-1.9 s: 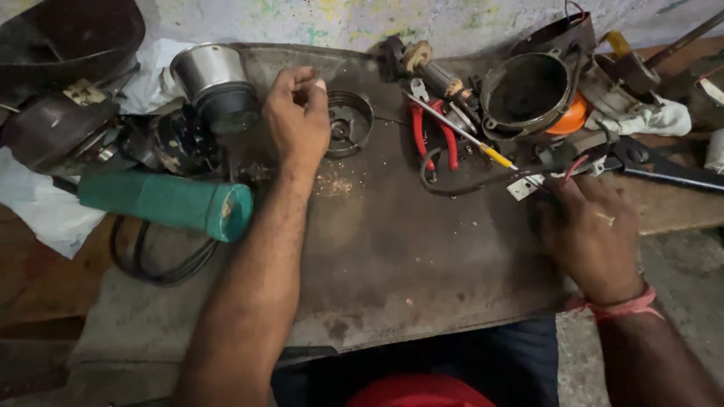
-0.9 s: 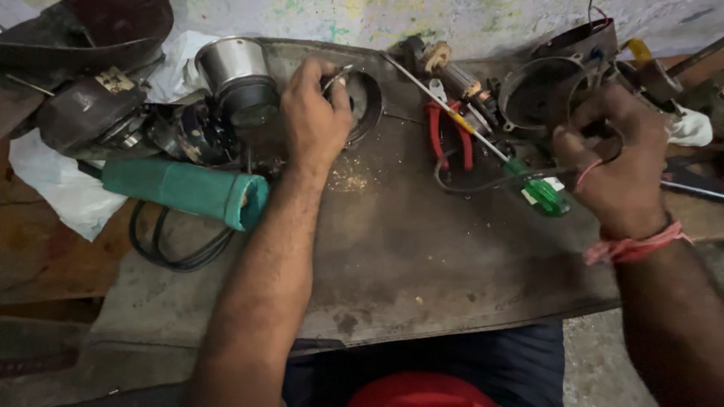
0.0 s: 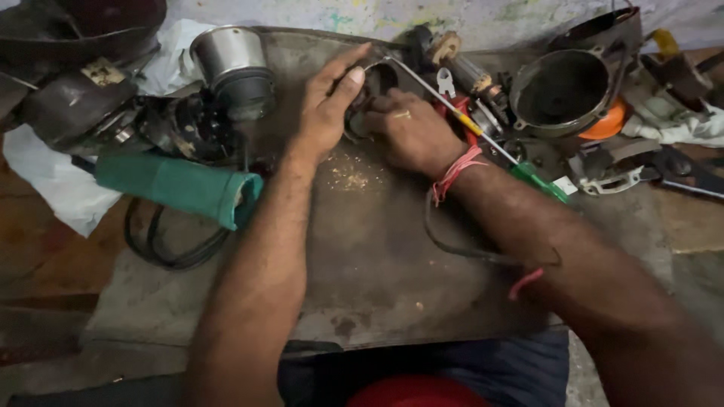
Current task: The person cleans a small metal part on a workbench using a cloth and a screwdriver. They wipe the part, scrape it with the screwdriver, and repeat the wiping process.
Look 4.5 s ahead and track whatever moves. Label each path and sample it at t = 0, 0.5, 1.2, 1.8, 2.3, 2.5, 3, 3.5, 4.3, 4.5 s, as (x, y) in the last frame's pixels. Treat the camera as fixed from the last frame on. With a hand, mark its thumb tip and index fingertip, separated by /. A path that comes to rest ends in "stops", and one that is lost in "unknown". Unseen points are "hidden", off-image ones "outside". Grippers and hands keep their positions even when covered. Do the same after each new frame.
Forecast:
round dark metal motor end cap: (371, 96) (376, 90) (379, 84) (376, 88) (376, 90) (376, 90) (375, 90) (376, 89) (377, 89) (381, 80)
right hand: (383, 145)/(370, 132) (360, 138)/(349, 125) (379, 128)/(376, 125) (386, 129)/(387, 126) (405, 92)/(404, 78) (406, 93)/(400, 66) (402, 108)/(397, 97) (394, 137)/(381, 122) (385, 129)/(389, 128) (358, 116)/(364, 128)

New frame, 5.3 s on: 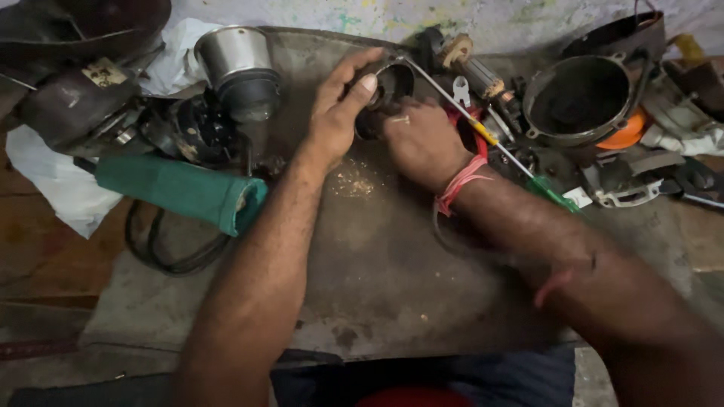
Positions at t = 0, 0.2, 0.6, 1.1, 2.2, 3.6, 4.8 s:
round dark metal motor end cap: (386, 93) (388, 84) (384, 92) (388, 92) (383, 90) (381, 92) (367, 108)
left hand: (370, 80)/(377, 52) (370, 79)/(377, 52) (367, 79)/(374, 52) (371, 81)/(378, 53) (368, 81)/(374, 53) (363, 80)/(371, 54) (380, 99)/(351, 70)
right hand: (388, 134)/(383, 131) (371, 127)/(371, 128) (389, 130)/(378, 125) (385, 150)/(372, 132) (372, 134)/(363, 126) (381, 133)/(383, 134) (418, 101)/(424, 93)

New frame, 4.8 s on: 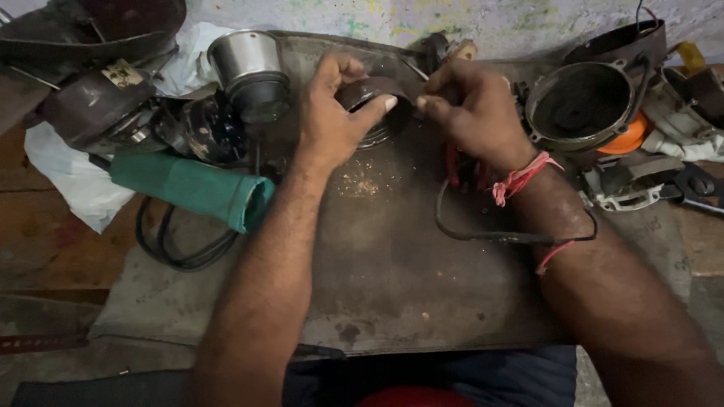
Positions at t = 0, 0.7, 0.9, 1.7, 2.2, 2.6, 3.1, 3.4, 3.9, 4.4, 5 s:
round dark metal motor end cap: (376, 110) (375, 91) (373, 95) (380, 91) (380, 87) (386, 87) (377, 89) (371, 96) (366, 92) (373, 121) (376, 123)
green-handled screwdriver: (416, 70) (416, 70) (416, 70) (416, 70) (416, 70) (416, 70) (416, 70) (416, 70) (433, 90) (500, 126) (538, 131)
brown piece of sandpaper: (421, 107) hidden hidden hidden hidden hidden hidden (394, 119) (423, 167) stops
left hand: (389, 101)/(361, 72) (365, 88)/(356, 60) (368, 82)/(355, 66) (364, 84)/(367, 58) (369, 91)/(372, 60) (372, 88)/(377, 65) (364, 82)/(365, 58) (364, 87)/(365, 63) (352, 68)/(333, 55) (367, 100)/(351, 76) (383, 163)/(348, 70)
right hand: (426, 103)/(432, 95) (398, 142)/(396, 131) (391, 137)/(385, 127) (379, 155)/(382, 148) (366, 144)/(364, 139) (362, 134)/(358, 135) (385, 148)/(380, 131) (398, 122)/(392, 106) (440, 111)/(449, 90) (452, 92)/(450, 75) (419, 152)/(431, 129)

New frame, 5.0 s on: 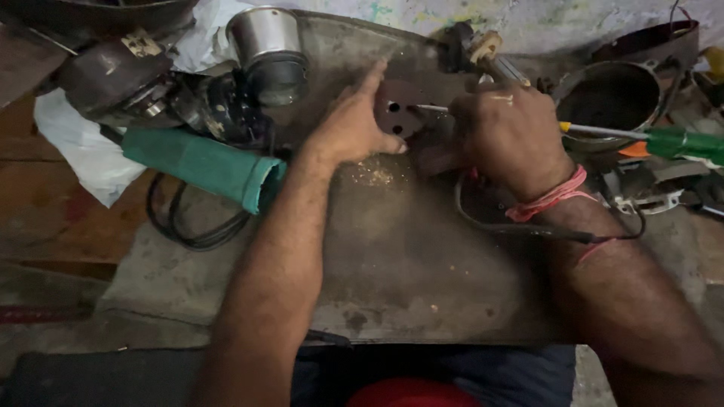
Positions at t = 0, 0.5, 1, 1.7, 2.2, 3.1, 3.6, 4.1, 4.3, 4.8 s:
round dark metal motor end cap: (399, 111) (404, 111) (402, 109) (407, 110) (412, 109) (410, 108) (407, 111) (406, 113) (394, 108) (384, 111)
green-handled screwdriver: (571, 128) (560, 152) (567, 138) (542, 158) (526, 141) (521, 201) stops
stained white cloth: (715, 150) (715, 150) (715, 150) (715, 150) (715, 150) (715, 150) (594, 134) (482, 119) (440, 113) (382, 92)
left hand: (404, 153)/(374, 54) (403, 152)/(374, 59) (403, 150)/(376, 59) (410, 157)/(385, 57) (417, 155)/(391, 56) (418, 156)/(401, 58) (418, 156)/(395, 58) (413, 157)/(389, 56) (411, 154)/(381, 46) (400, 155)/(371, 40)
right hand: (446, 143)/(459, 120) (446, 131)/(445, 123) (454, 119)/(453, 116) (470, 111)/(458, 93) (508, 122)/(522, 89) outside unknown

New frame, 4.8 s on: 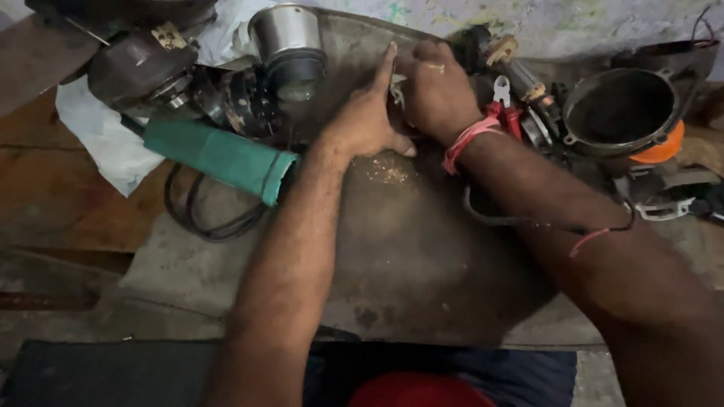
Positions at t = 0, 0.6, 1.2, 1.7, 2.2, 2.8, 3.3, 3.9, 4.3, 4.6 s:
round dark metal motor end cap: (397, 109) (415, 104) (418, 107) (421, 110) (399, 46) (440, 56) (414, 68) (401, 65) (415, 84) (428, 79)
stained white cloth: (399, 88) (466, 137) (411, 101) (448, 168) (564, 62) (448, 109) (433, 91) (516, 76) (428, 79) (443, 78)
left hand: (412, 153)/(387, 39) (411, 154)/(392, 46) (411, 152)/(389, 41) (397, 140)/(401, 42) (384, 52)/(387, 19) (421, 64)/(426, 20) (375, 37)/(420, 43) (341, 31)/(404, 25) (399, 43)/(437, 57) (408, 64)/(425, 35)
right hand: (406, 84)/(391, 64) (447, 118)/(436, 99) (408, 99)/(410, 96) (453, 133)/(449, 122) (595, 4)/(583, 3) (459, 68)/(444, 63) (463, 108)/(448, 99) (520, 55)/(525, 42) (441, 115)/(422, 73) (441, 102)/(446, 74)

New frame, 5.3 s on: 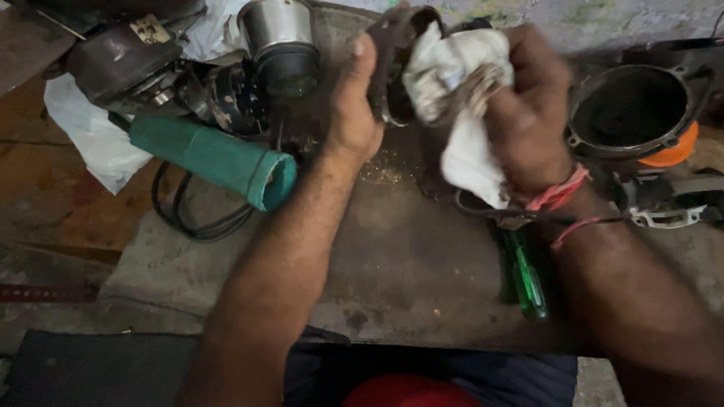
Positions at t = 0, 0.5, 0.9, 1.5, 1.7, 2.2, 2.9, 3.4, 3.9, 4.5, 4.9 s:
round dark metal motor end cap: (402, 63) (404, 68) (430, 65) (426, 72) (427, 70) (403, 67) (406, 60) (433, 89) (433, 65) (436, 81) (413, 68)
stained white cloth: (462, 99) (429, 73) (442, 138) (418, 141) (438, 147) (422, 67) (469, 87) (455, 49) (452, 129) (462, 103) (472, 102)
left hand: (359, 46)/(406, 25) (372, 35)/(411, 30) (403, 67)/(423, 23) (393, 48)/(422, 42) (409, 75)/(422, 30) (358, 46)/(416, 32) (366, 46)/(409, 20) (409, 47)/(445, 54) (437, 85)/(430, 20) (437, 101)/(430, 35) (389, 76)/(402, 14)
right hand: (486, 92)/(472, 71) (431, 113)/(420, 94) (436, 132)/(412, 113) (428, 135)/(414, 121) (431, 128)/(418, 122) (441, 107)/(428, 71) (509, 71)/(492, 64) (460, 67)/(470, 43) (445, 84)/(452, 61) (458, 80)/(465, 51) (483, 74)/(477, 57)

